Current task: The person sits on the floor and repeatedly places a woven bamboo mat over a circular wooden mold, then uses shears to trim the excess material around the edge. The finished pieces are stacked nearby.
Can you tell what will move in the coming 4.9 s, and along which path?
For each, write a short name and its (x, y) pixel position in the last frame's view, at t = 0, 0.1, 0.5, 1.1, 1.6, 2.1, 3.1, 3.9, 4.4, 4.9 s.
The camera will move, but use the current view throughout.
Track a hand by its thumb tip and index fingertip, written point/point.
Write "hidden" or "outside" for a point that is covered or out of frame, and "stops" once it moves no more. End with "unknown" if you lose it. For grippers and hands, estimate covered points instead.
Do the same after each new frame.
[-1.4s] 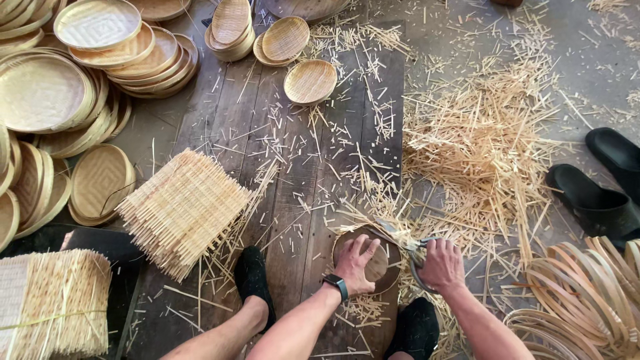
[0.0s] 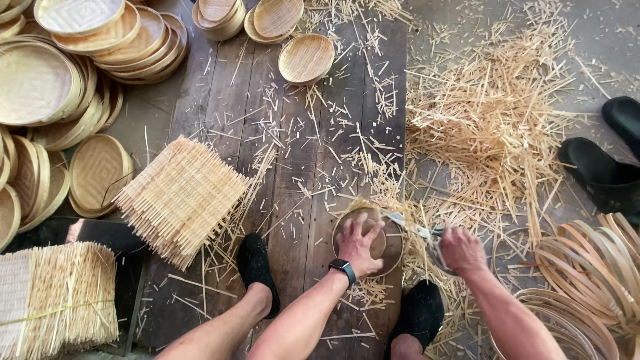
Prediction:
metal shears: (425, 236) (427, 234) (420, 239) (459, 232) (468, 239) stops
round wooden mold: (368, 241) (367, 239) (363, 244) (369, 252) (369, 259) (369, 259) (372, 267) (369, 251) (388, 248) (429, 267)
round woven bamboo tray: (368, 239) (367, 237) (363, 243) (369, 252) (369, 258) (369, 258) (373, 266) (370, 251) (384, 237) (344, 245)
left hand: (380, 265)/(382, 223) (382, 261)/(381, 224) (381, 262)/(375, 223) (383, 274)/(386, 233) (370, 232)/(365, 221) (382, 206)/(370, 203) (349, 250)/(345, 246) (356, 277)/(355, 271) (370, 247)/(369, 232) (316, 227)/(315, 226)
right hand: (435, 241)/(450, 238) (438, 236)/(445, 231) (437, 247)/(446, 240) (458, 255)/(476, 254) (396, 242)/(415, 213) (430, 242)/(439, 240) (404, 271)/(404, 271) (393, 275)/(390, 276) (376, 258)/(396, 245) (445, 276)/(441, 260)

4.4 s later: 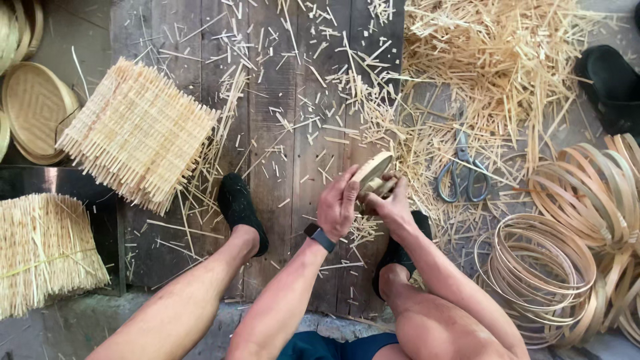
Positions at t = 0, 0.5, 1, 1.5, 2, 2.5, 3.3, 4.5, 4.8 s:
round wooden mold: (375, 180) (419, 195) (395, 198) (344, 174) (348, 173) (348, 173) hidden hidden hidden
round woven bamboo tray: (371, 170) (326, 174) outside stops
woven bamboo mat: (141, 130) (141, 130) (141, 130) (141, 130) (143, 129) (178, 83) (355, 169) (369, 161) (369, 161)
bunch of bamboo hoops: (542, 260) (542, 260) (542, 260) (542, 260) (542, 260) (542, 260) (542, 260) (609, 213) outside
left hand: (355, 183)/(354, 165) (296, 158)/(295, 157) (347, 155)/(354, 153) (261, 155)/(247, 136) (200, 164)/(170, 147) (205, 145)/(195, 124) (315, 174)/(314, 166) (310, 104)/(289, 92) (310, 102)/(296, 92)
right hand: (363, 190)/(384, 173) (436, 202)/(432, 185) (416, 202)/(407, 189) (369, 184)/(364, 187) (400, 191)/(392, 194) (410, 177)/(395, 181) (395, 174)/(406, 169) (598, 206)/(599, 200) (639, 267)/(635, 264)

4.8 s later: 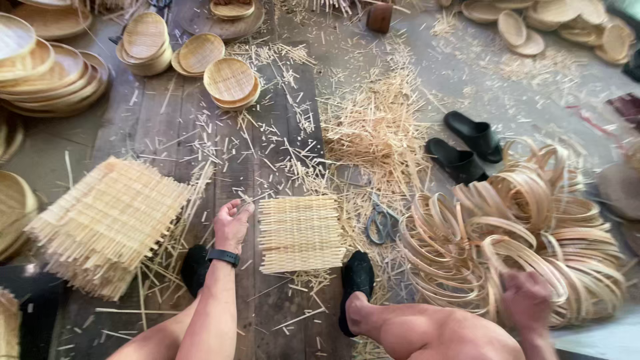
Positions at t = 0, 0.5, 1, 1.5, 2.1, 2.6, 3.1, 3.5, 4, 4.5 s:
single bamboo hoop: hidden hidden hidden hidden (435, 229) (346, 211) (388, 262) (370, 265) (322, 195) (318, 230)
bunch of bamboo hoops: (522, 275) (542, 258) (433, 244) (434, 239) (467, 248) (516, 262) (530, 289) stops
left hand: (253, 206)/(240, 201) (268, 205)/(263, 200) (394, 215)/(401, 210) (416, 258)/(420, 246) (414, 249)/(418, 244) (332, 204)/(342, 203) (352, 216)/(364, 223) (316, 184)/(327, 223) (266, 188)/(277, 194) (275, 197)/(266, 216)
right hand: (510, 280)/(507, 279) (521, 268)/(520, 269) (410, 286)/(415, 272) (434, 253)/(431, 248) (438, 268)/(438, 261) (482, 265)/(506, 255) (380, 223)/(382, 211) (335, 212)/(339, 218) (378, 177)/(359, 188) (349, 200)/(367, 223)

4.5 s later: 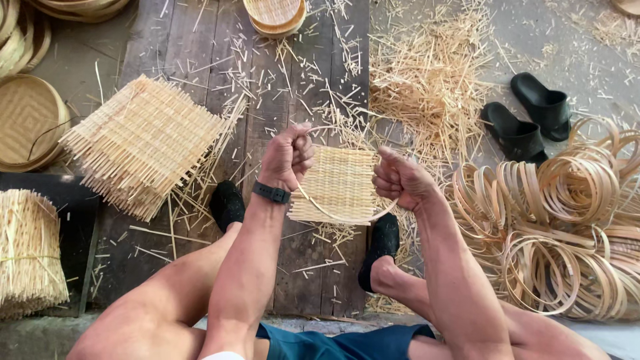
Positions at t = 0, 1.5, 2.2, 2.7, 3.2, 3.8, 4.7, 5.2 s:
metal shears: (408, 174) (408, 174) (408, 174) (408, 174) (408, 174) (408, 174) (408, 194) (413, 209)
round wooden mold: hidden hidden hidden hidden hidden hidden (328, 200) (341, 182)
woven bamboo mat: (334, 185) (334, 185) (334, 185) (334, 185) (332, 163) (327, 168) (346, 188) (361, 159)
single bamboo hoop: (346, 168) (331, 189) (331, 189) (327, 188) (336, 186) (328, 193) (329, 200) (341, 182)
left hand: (305, 123)/(293, 142) (298, 187)/(295, 181) (298, 190)/(293, 184) (301, 174)/(297, 169) (326, 161)/(326, 159) (323, 161)/(321, 166) (324, 230)/(320, 209) (351, 206)/(347, 165)
right hand: (386, 143)/(400, 171) (363, 188)/(367, 184) (361, 186)/(366, 182) (338, 190)/(354, 170) (310, 211)/(306, 189) (335, 159)/(335, 162) (404, 209)/(410, 200) (405, 215)/(405, 216)

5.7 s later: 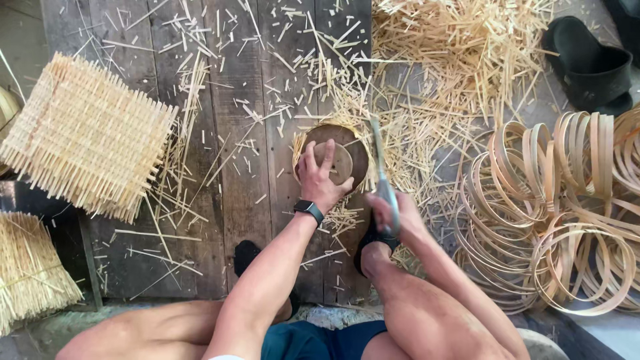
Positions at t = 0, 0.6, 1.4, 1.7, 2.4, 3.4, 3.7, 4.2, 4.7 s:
metal shears: (384, 185) (404, 158) (400, 155) (407, 158) (388, 154) (393, 154) (389, 153) (400, 142) (446, 125)
round wooden mold: (332, 160) (336, 162) (337, 166) (337, 167) (338, 171) (329, 166) (330, 167) (330, 166) (343, 175)
woven bamboo mat: (332, 158) (338, 161) (338, 164) (340, 165) (341, 168) (334, 165) (336, 166) (337, 164) (353, 170)
single bamboo hoop: (332, 160) (338, 161) (346, 165) (346, 168) (351, 170) (341, 164) (342, 165) (343, 162) (359, 169)
left hand: (350, 182)/(332, 140) (350, 187)/(347, 146) (352, 185)/(343, 142) (356, 185)/(329, 141) (348, 196)/(349, 149) (355, 183)/(327, 142) (348, 190)/(347, 147) (341, 196)/(351, 157) (355, 137)/(353, 134)
right hand: (369, 197)/(374, 205) (407, 171)/(426, 164) (405, 166)/(424, 156) (409, 165)/(425, 161) (399, 165)/(414, 152) (398, 157)/(415, 154) (404, 157)/(415, 152) (412, 156)/(422, 156) (377, 165)/(378, 159)

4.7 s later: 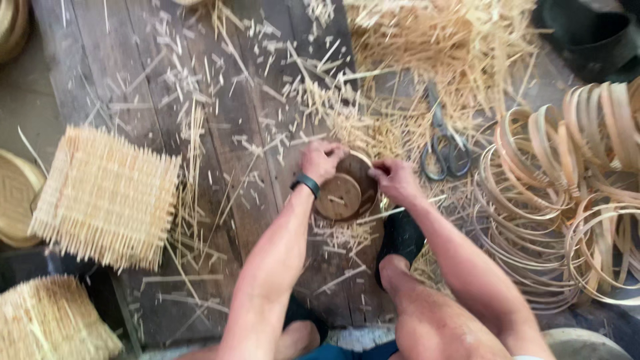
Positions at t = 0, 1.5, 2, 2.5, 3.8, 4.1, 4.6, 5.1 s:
round wooden mold: (343, 189) (327, 161) (331, 176) (412, 166) (300, 178) (300, 178) hidden hidden
woven bamboo mat: (344, 186) (323, 169) (319, 173) (315, 183) outside hidden hidden hidden
woven bamboo mat: (107, 196) (107, 196) (107, 196) (107, 196) (81, 191) (173, 129) (324, 173) (324, 161)
single bamboo hoop: (344, 186) (323, 169) (319, 173) (315, 183) outside hidden hidden hidden
left hand: (346, 151)/(345, 148) (318, 179)/(317, 180) (329, 158)/(329, 140) (288, 165)/(292, 171) (121, 180)/(119, 179) (227, 188)/(220, 172) (290, 183)/(276, 174) (290, 179)/(285, 170)
right hand: (374, 174)/(374, 167) (353, 173)/(351, 177) (341, 171)/(351, 155) (440, 174)/(427, 153) (361, 177)/(357, 179) (378, 153)/(358, 161) (357, 175)/(363, 170) (382, 158)/(397, 146)

